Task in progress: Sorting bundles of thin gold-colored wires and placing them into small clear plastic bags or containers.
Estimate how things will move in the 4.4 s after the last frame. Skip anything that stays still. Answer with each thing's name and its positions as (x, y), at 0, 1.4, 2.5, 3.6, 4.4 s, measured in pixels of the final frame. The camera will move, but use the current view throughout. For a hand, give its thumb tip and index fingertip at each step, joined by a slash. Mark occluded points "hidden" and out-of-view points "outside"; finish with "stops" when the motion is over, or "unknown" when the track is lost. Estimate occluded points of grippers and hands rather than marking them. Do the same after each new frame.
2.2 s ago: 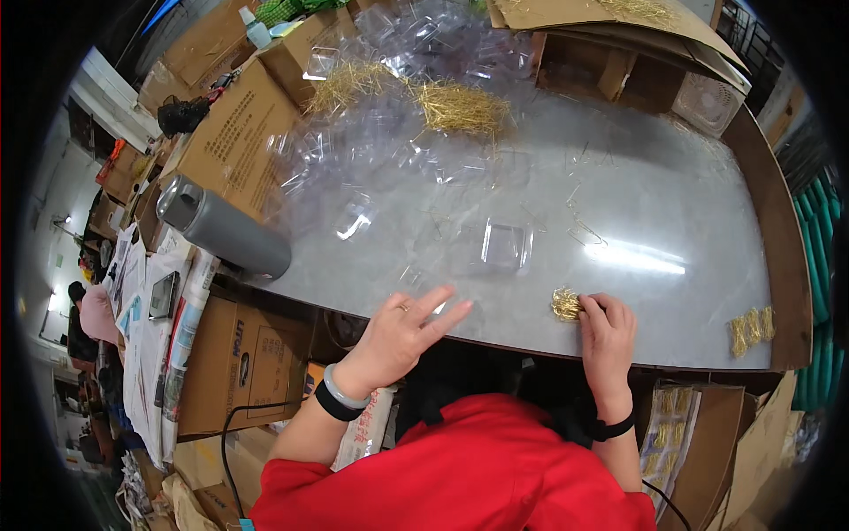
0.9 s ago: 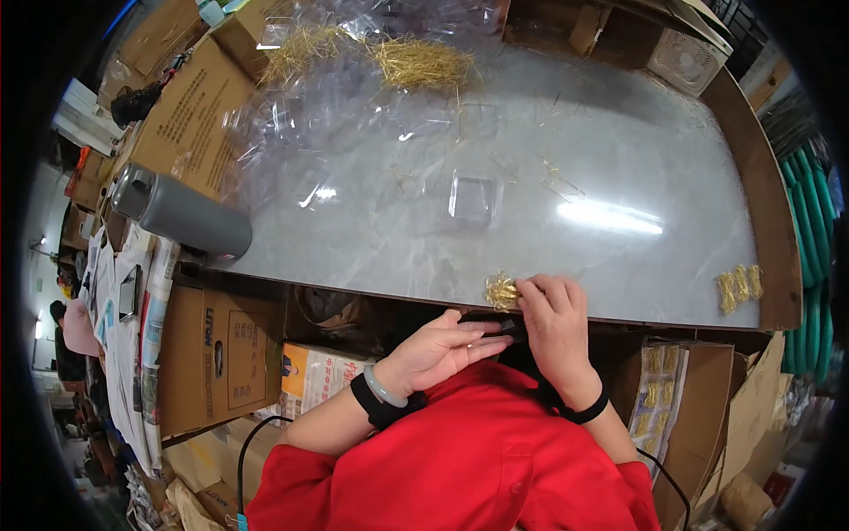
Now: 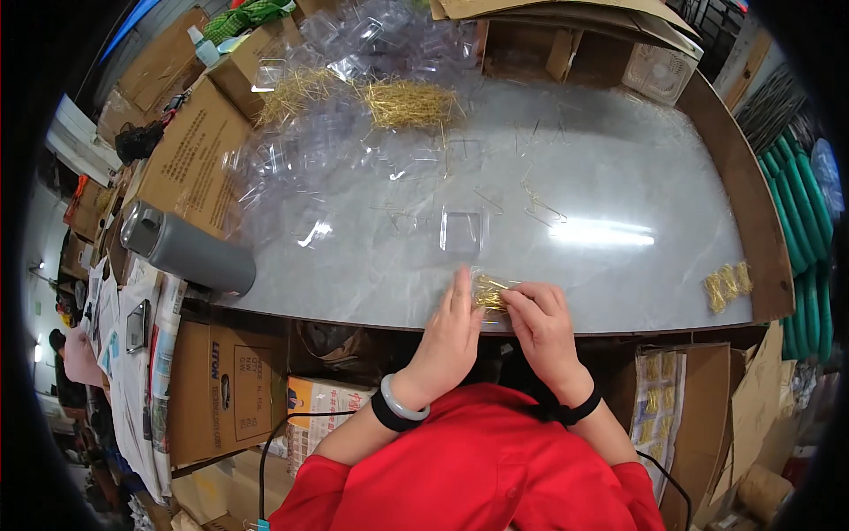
small bundle of gold wires: (492, 296) (510, 299) stops
small clear plastic tray: (463, 232) (463, 232) (463, 232) (390, 182) (464, 169)
left hand: (479, 312)/(464, 266) (499, 318)/(500, 276) (499, 320)/(502, 284) (508, 328)/(515, 288) (482, 326)/(481, 287)
right hand: (511, 309)/(508, 294) (544, 290)/(541, 277) (531, 290)/(535, 285) (388, 170)/(400, 120) (504, 251)/(484, 218)

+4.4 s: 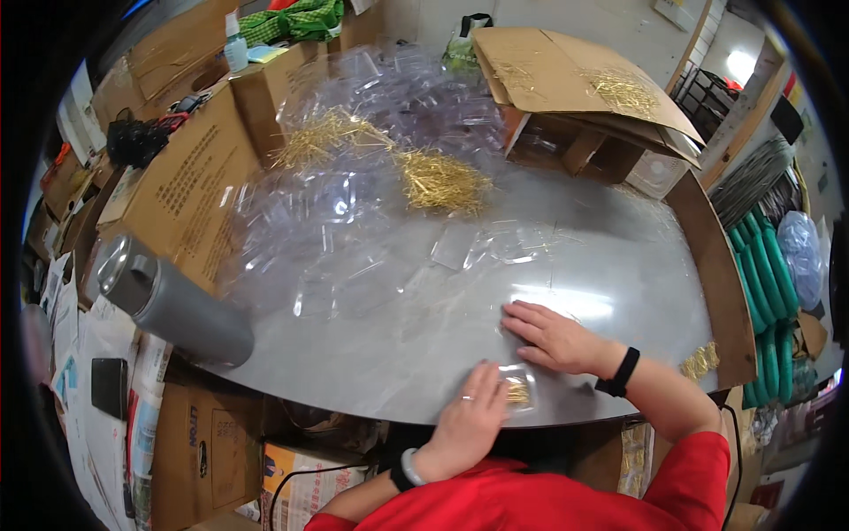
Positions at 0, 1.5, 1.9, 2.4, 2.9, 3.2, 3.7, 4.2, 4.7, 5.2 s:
bunch of loose gold wires: (507, 244) (507, 244) (507, 244) (507, 244) (545, 311) (545, 315) (545, 315) (521, 335) (540, 345) (540, 347)
left hand: (498, 417)/(502, 383) (444, 403)/(437, 370) (432, 411)/(422, 381) (433, 409)/(426, 382) (451, 406)/(441, 371) (453, 402)/(445, 368) (448, 410)/(441, 378) (465, 391)/(456, 358) (459, 387)/(455, 352) (489, 430)/(493, 416)
right hand: (521, 347)/(506, 315) (662, 260)/(676, 263) (641, 228)/(656, 224) (622, 227)/(630, 215) (571, 303)/(572, 272) (587, 234)/(591, 212) (567, 246)/(573, 221) (535, 358)/(530, 313) (537, 417)/(545, 379) (542, 383)/(543, 370)

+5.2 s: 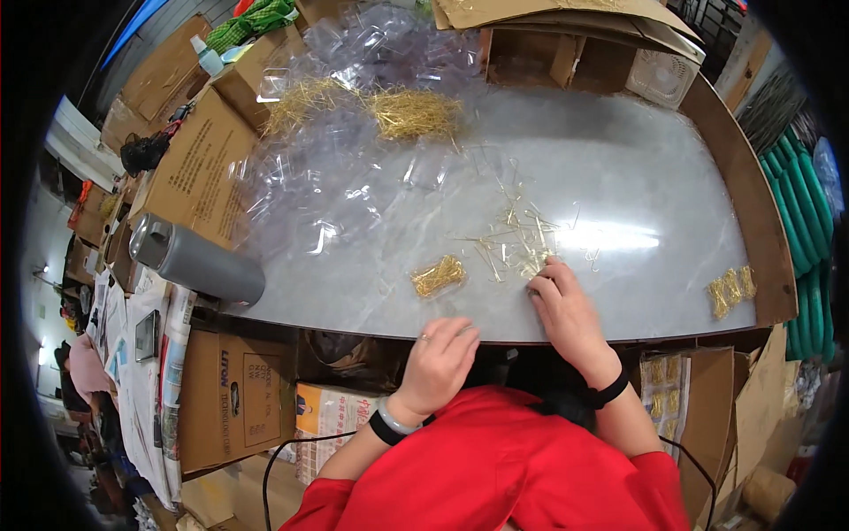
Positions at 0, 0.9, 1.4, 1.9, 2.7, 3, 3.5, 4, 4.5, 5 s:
bunch of loose gold wires: (531, 259) (503, 311) (511, 307) (513, 309) (508, 315) (513, 317) (510, 308) (522, 308) (510, 313) (502, 292)
left hand: (474, 346)/(474, 331) (507, 329)/(498, 276) (509, 325)/(502, 275) (506, 327)/(506, 289) (509, 325)/(508, 294) (508, 327)/(512, 299) (510, 326)/(486, 265) (511, 323)/(523, 280) (507, 324)/(511, 274) (483, 326)/(481, 289)
right hand: (537, 299)/(535, 283) (516, 318)/(510, 300) (529, 288)/(531, 270) (525, 303)/(526, 285) (493, 264)/(488, 248) (505, 293)/(495, 281) (523, 342)/(528, 290) (517, 324)/(529, 278) (522, 331)/(517, 293) (516, 312)/(516, 279)

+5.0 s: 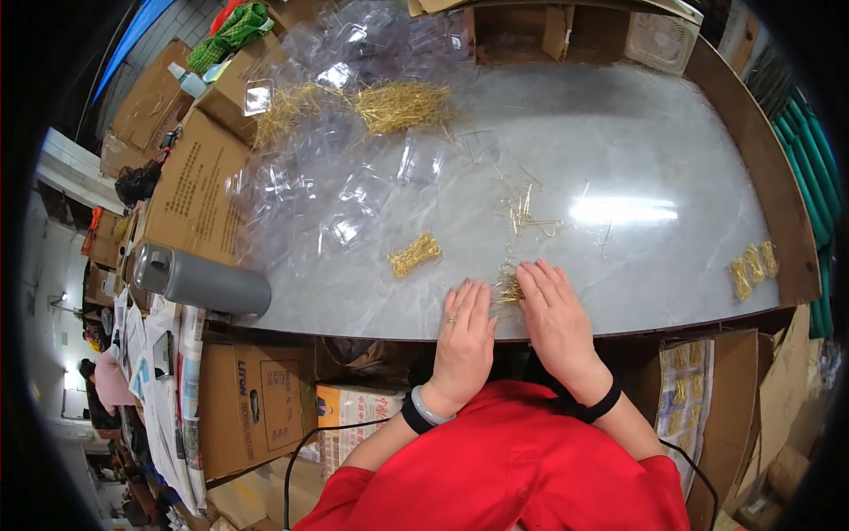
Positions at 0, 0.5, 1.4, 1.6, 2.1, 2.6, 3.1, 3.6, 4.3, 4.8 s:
small clear plastic tray: (414, 255) (414, 255) (414, 255) (414, 255) (414, 255) (424, 256) (471, 287) (480, 378) (483, 366) (505, 304)
small bundle of gold wires: (414, 255) (414, 255) (414, 255) (414, 255) (414, 255) (424, 256) (471, 286) (480, 378) (481, 365) (504, 304)
bunch of loose gold wires: (508, 285) (518, 302) (537, 296) (531, 297) (510, 297) (506, 299) (511, 298) (505, 299) (486, 356) hidden
left hand: (491, 322)/(485, 283) (507, 318)/(501, 259) (519, 314)/(526, 272) (519, 312)/(524, 267) (502, 315)/(492, 265) (403, 271)/(403, 279) (453, 305)/(466, 309) (452, 377)/(456, 385) (466, 367)/(470, 372) (502, 314)/(495, 281)
right hand: (524, 305)/(521, 271) (522, 320)/(516, 275) (545, 313)/(553, 254) (544, 310)/(536, 270) (540, 312)/(524, 282) (529, 313)/(520, 283) (528, 315)/(524, 282) (525, 315)/(520, 286) (508, 365)/(497, 345) (525, 310)/(519, 289)

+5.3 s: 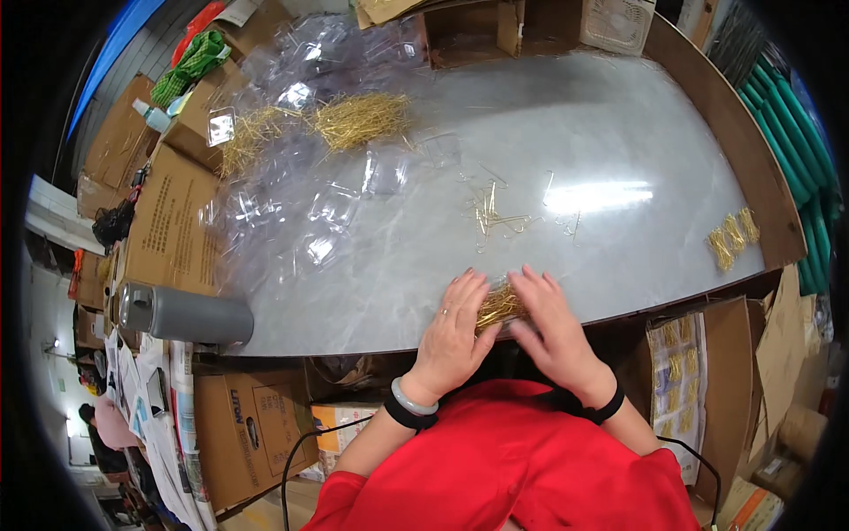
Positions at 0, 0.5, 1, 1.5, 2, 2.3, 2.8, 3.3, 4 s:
small clear plastic tray: (497, 308) (503, 306) (503, 308) (504, 304) (511, 305) (512, 302) (503, 308) (513, 286) (502, 290)
small bundle of gold wires: (497, 308) (502, 306) (502, 308) (504, 305) (510, 305) (512, 302) (503, 307) (513, 286) (501, 290)
left hand: (495, 326)/(488, 284) (494, 330)/(486, 286) (493, 329)/(489, 288) (495, 325)/(496, 287) (491, 323)/(499, 289) (489, 320)/(469, 282) (494, 306)/(469, 263) (492, 288)/(468, 254) (508, 309)/(484, 266)
right hand: (512, 327)/(514, 279) (525, 279)/(519, 259) (533, 280)/(531, 264) (524, 288)/(520, 261) (524, 275)/(516, 261) (549, 289)/(552, 280) (534, 312)/(537, 296) (538, 314)/(535, 293) (529, 302)/(523, 272)

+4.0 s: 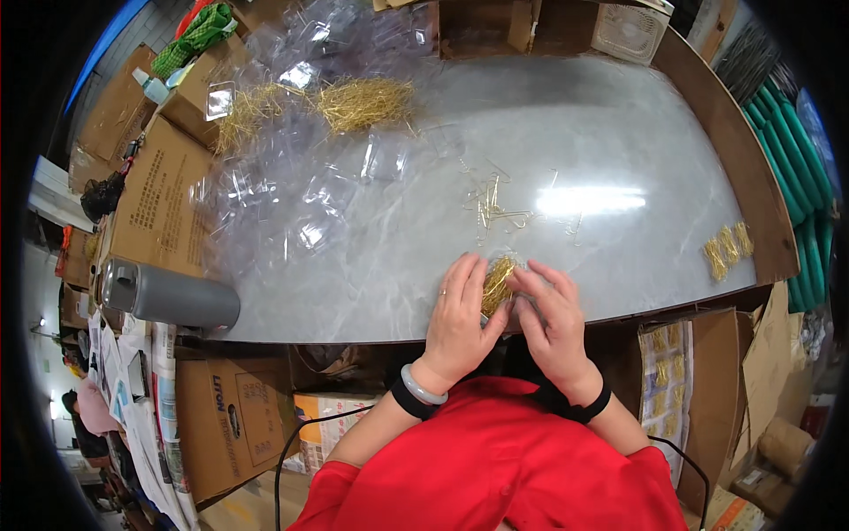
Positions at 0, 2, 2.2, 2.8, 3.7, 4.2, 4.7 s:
small clear plastic tray: (500, 285) (498, 290) (494, 291) (488, 291) (488, 291) (511, 271) (515, 267)
small bundle of gold wires: (499, 285) (497, 290) (494, 291) (488, 291) (488, 291) (511, 271) (513, 269)
left hand: (503, 304)/(482, 259) (494, 307)/(478, 268) (498, 319)/(473, 260) (494, 320)/(444, 252) (500, 350)/(457, 250) (492, 341)/(443, 246) (504, 328)/(468, 253)
right hand: (527, 298)/(522, 268) (530, 410)/(583, 267) (536, 501)/(553, 407) (531, 352)/(585, 223) (478, 322)/(494, 249) (499, 294)/(509, 249) (499, 295)/(514, 251)

